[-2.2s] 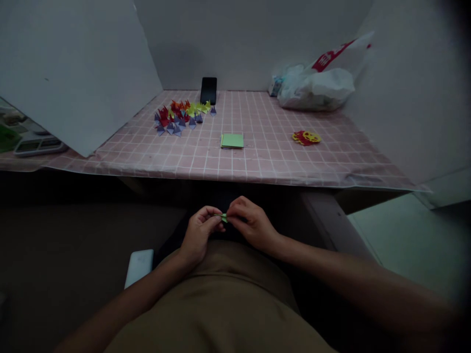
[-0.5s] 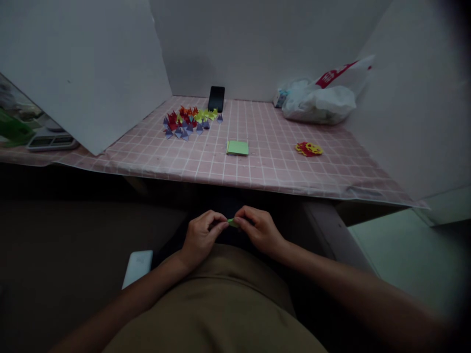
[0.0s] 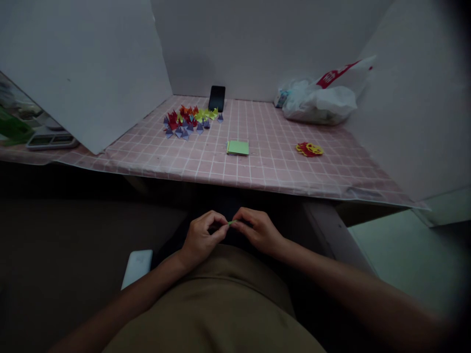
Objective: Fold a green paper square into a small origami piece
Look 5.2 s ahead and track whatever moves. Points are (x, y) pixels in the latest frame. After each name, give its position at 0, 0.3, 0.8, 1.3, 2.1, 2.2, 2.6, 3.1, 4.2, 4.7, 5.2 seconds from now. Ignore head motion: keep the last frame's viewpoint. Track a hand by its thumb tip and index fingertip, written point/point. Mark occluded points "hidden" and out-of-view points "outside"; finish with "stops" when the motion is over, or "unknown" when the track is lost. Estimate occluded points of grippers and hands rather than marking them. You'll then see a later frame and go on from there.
folded green origami paper: (230, 224) (231, 223) (230, 223) (229, 225) (230, 233) (230, 235) (229, 236) (224, 232) (224, 225) (226, 227) (228, 221)
right hand: (233, 222)/(236, 228) (233, 222)/(238, 229) (233, 220)/(237, 228) (233, 221)/(236, 230) (231, 226)/(233, 235) (231, 227)/(234, 235) (231, 228)/(234, 237) (225, 231)/(228, 238) (228, 225)/(229, 235) (224, 231)/(230, 242) (227, 225)/(232, 233)

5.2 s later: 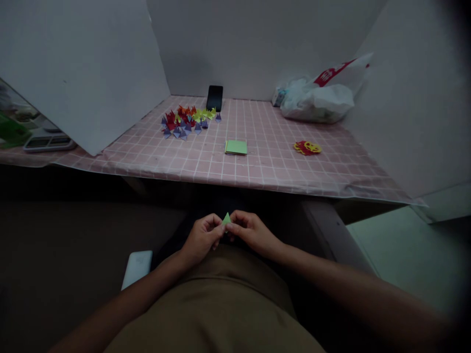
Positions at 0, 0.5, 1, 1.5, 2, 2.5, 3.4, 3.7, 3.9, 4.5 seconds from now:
folded green origami paper: (227, 221) (230, 235) (229, 229) (226, 227) (227, 229) stops
right hand: (226, 225)/(230, 232) (225, 225)/(230, 232) (230, 217)/(233, 230) (229, 223)/(230, 220) (229, 225)/(230, 224) stops

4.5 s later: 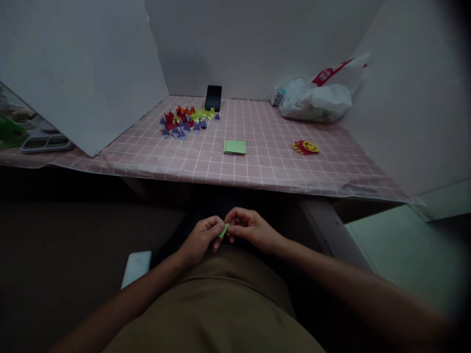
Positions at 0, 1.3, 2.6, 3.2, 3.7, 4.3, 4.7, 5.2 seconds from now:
folded green origami paper: (224, 231) (224, 233) (228, 226) (230, 223) (241, 197) (253, 191) (251, 195) (250, 195)
left hand: (226, 223)/(222, 235) (228, 226)/(225, 233) (229, 225)/(225, 235) (231, 215)/(228, 226) (243, 195)/(241, 204) (248, 197)/(243, 196) (243, 199)/(240, 198) (243, 198)/(239, 197)
right hand: (225, 230)/(227, 227) (227, 224)/(230, 227) (227, 221)/(232, 230) (232, 214)/(238, 224) (243, 197)/(248, 204) (254, 195)/(256, 199) (249, 199)/(251, 205) (248, 200)/(249, 207)

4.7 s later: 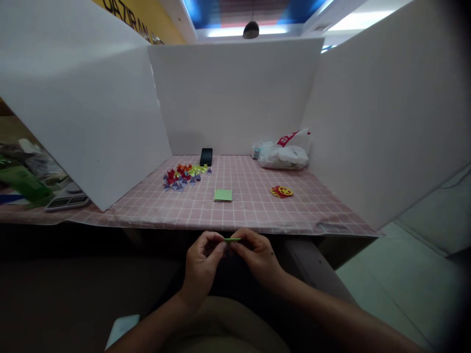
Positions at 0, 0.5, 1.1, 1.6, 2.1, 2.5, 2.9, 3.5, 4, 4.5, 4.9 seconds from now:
folded green origami paper: (231, 239) (231, 239) (230, 239) (230, 245) (224, 244) (225, 247) (225, 247) (224, 246) (225, 245) (225, 249) (224, 251)
left hand: (225, 243)/(223, 242) (225, 243)/(223, 242) (225, 243)/(222, 241) (227, 246)/(227, 252) (226, 246)/(224, 251) (226, 246)/(224, 250) (226, 247)/(223, 252) (225, 248)/(223, 254) (227, 248)/(225, 255) (229, 252)/(225, 258) (225, 253)/(223, 258)
right hand: (230, 243)/(231, 249) (229, 244)/(231, 250) (229, 243)/(231, 249) (230, 242)/(232, 253) (228, 247)/(229, 257) (228, 248)/(229, 253) (229, 253)/(229, 254) (231, 255)/(228, 258) (233, 256)/(228, 258) (234, 257)/(234, 266) (233, 257)/(232, 262)

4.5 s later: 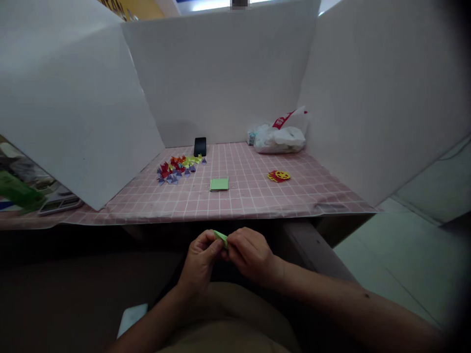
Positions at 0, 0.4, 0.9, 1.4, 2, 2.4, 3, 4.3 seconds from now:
folded green origami paper: (221, 237) (220, 240) (218, 237) (218, 248) (218, 251) (220, 240) stops
left hand: (224, 240)/(221, 247) (220, 241)/(219, 247) (221, 241)/(220, 247) (218, 240)/(218, 250) (217, 238)/(216, 253) (225, 243)/(222, 252) (218, 241)/(214, 241) (217, 243)/(216, 244)
right hand: (229, 245)/(230, 254) (228, 245)/(228, 250) (223, 243)/(226, 251) (222, 246)/(225, 256) (219, 247)/(226, 258) (222, 240)/(227, 249) (220, 242)/(225, 243) (223, 241)/(224, 245)

